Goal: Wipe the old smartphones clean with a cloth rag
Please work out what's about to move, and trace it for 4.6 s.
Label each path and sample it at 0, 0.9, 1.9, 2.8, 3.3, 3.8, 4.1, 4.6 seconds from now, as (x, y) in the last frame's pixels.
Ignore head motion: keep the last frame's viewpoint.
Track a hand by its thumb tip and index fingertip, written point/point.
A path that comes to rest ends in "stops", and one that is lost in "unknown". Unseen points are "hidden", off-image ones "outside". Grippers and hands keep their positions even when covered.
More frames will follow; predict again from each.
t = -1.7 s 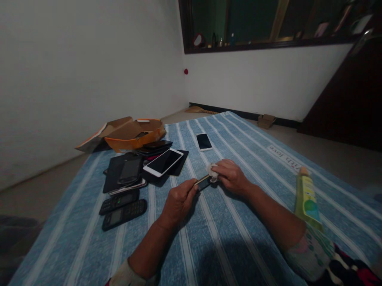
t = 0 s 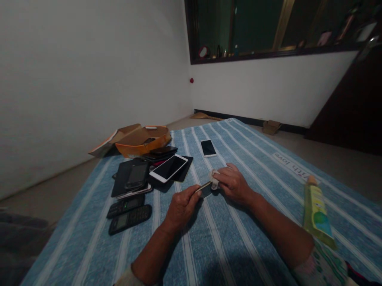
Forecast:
small white cloth rag: (215, 180) (198, 194) (198, 194) (201, 193) (209, 188) (224, 177) (221, 179) (220, 179)
left hand: (200, 192)/(204, 194) (200, 198)/(202, 201) (201, 202)/(201, 202) (202, 202)/(202, 200) (201, 200)/(202, 197) (200, 199)/(202, 198) (202, 196)/(204, 198) (204, 194)/(204, 198)
right hand: (218, 180)/(211, 180) (203, 194)/(197, 194) (202, 195)/(197, 196) (205, 194)/(200, 196) (213, 188)/(206, 190) (228, 176)/(222, 180) (224, 179)/(219, 182) (223, 179)/(217, 182)

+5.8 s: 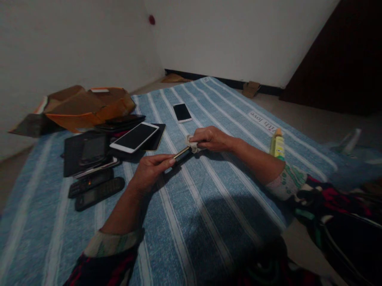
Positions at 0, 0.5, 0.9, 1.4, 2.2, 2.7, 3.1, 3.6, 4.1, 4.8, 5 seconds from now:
gold-edged smartphone with dark screen: (184, 155) (185, 152) (186, 152) (186, 151) (186, 149) (185, 143) (177, 152) (178, 149) (177, 152) (176, 147) (175, 147)
small white cloth rag: (193, 145) (199, 138) (201, 137) (201, 137) (204, 137) (185, 125) (161, 142) (177, 134) (164, 139) (186, 133) (188, 140)
left hand: (178, 161)/(177, 159) (176, 160)/(176, 160) (177, 159)/(176, 160) (176, 159)/(175, 159) (174, 159)/(175, 157) (179, 159)/(178, 153) (169, 152)/(170, 145) (172, 152)/(173, 149) (171, 153)/(172, 149) (170, 152)/(173, 151) (170, 152)/(173, 148)
right hand: (197, 145)/(193, 149) (202, 139)/(194, 138) (201, 139)/(195, 137) (201, 139)/(195, 137) (200, 138)/(198, 135) (182, 125)/(181, 126) (170, 143)/(164, 147) (179, 135)/(175, 136) (171, 141)/(167, 144) (182, 134)/(180, 134) (183, 141)/(182, 141)

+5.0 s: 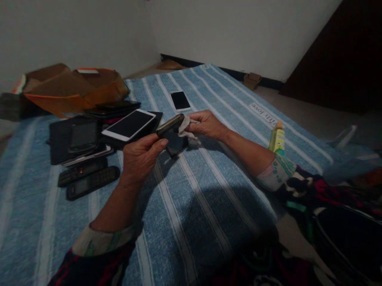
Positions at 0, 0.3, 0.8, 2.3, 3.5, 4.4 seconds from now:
gold-edged smartphone with dark screen: (173, 136) (173, 136) (177, 131) (174, 143) (182, 142) (186, 132)
small white cloth rag: (187, 130) (186, 132) (182, 125) (171, 144) (199, 129) (188, 108)
left hand: (167, 141)/(171, 137) (166, 141)/(168, 135) (171, 145)/(170, 147) (170, 144)/(170, 143) stops
right hand: (182, 129)/(181, 130) (182, 133)/(181, 133) (184, 127)/(185, 129) (178, 140)/(179, 144) (198, 131)/(197, 133) (186, 111)/(188, 113)

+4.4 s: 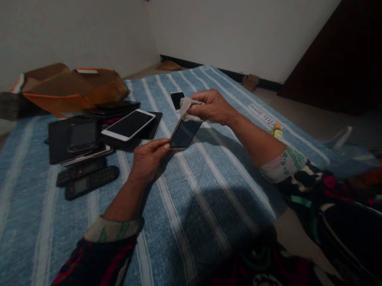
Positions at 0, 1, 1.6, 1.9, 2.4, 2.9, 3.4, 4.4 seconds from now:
gold-edged smartphone with dark screen: (186, 132) (174, 139) (170, 138) (167, 140) (165, 140) (163, 140) (163, 139) (168, 135)
small white cloth rag: (187, 109) (175, 121) (183, 133) (183, 137) (176, 127) (178, 136) (181, 141) (180, 127)
right hand: (186, 111)/(188, 113) (170, 122)/(175, 125) (178, 132)/(177, 133) (176, 136)/(178, 138) (169, 128)/(169, 130) (172, 136)/(171, 137) (174, 142)/(174, 143) (173, 128)/(173, 131)

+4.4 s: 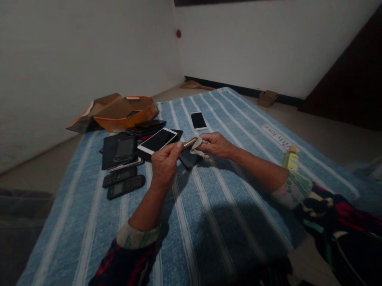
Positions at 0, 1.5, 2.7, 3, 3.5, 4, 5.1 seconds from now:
gold-edged smartphone with dark screen: (189, 153) (188, 152) (184, 154) (185, 155) (184, 158) (178, 157) (188, 161)
small white cloth rag: (199, 147) (200, 153) (194, 151) (194, 153) (198, 159) (199, 154) (203, 150)
left hand: (182, 144)/(185, 144) (177, 142)/(182, 145) (172, 145)/(177, 146) (186, 142)/(188, 146) (180, 144)/(185, 148) (166, 145)/(172, 144) (176, 157)/(179, 158)
right hand: (193, 148)/(193, 149) (194, 154)/(194, 154) (189, 154)/(191, 153) (189, 155)/(192, 156) (194, 161)/(194, 161) (196, 156)/(196, 156) (200, 152)/(197, 152)

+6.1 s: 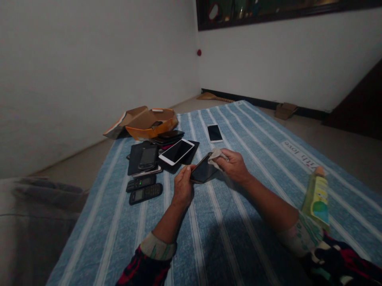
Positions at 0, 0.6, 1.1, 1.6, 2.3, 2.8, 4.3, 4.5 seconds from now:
gold-edged smartphone with dark screen: (204, 169) (201, 173) (203, 175) (202, 172) (201, 166) (196, 163) (200, 169) (201, 168)
small white cloth rag: (216, 158) (206, 168) (205, 166) (209, 162) (209, 159) (208, 167) (211, 162) (214, 160)
right hand: (213, 158)/(212, 161) (207, 169)/(206, 174) (205, 170)/(204, 173) (209, 161)/(202, 162) (207, 157)/(203, 159) (207, 165)/(205, 168) (211, 162)/(211, 166) (213, 160)/(213, 165)

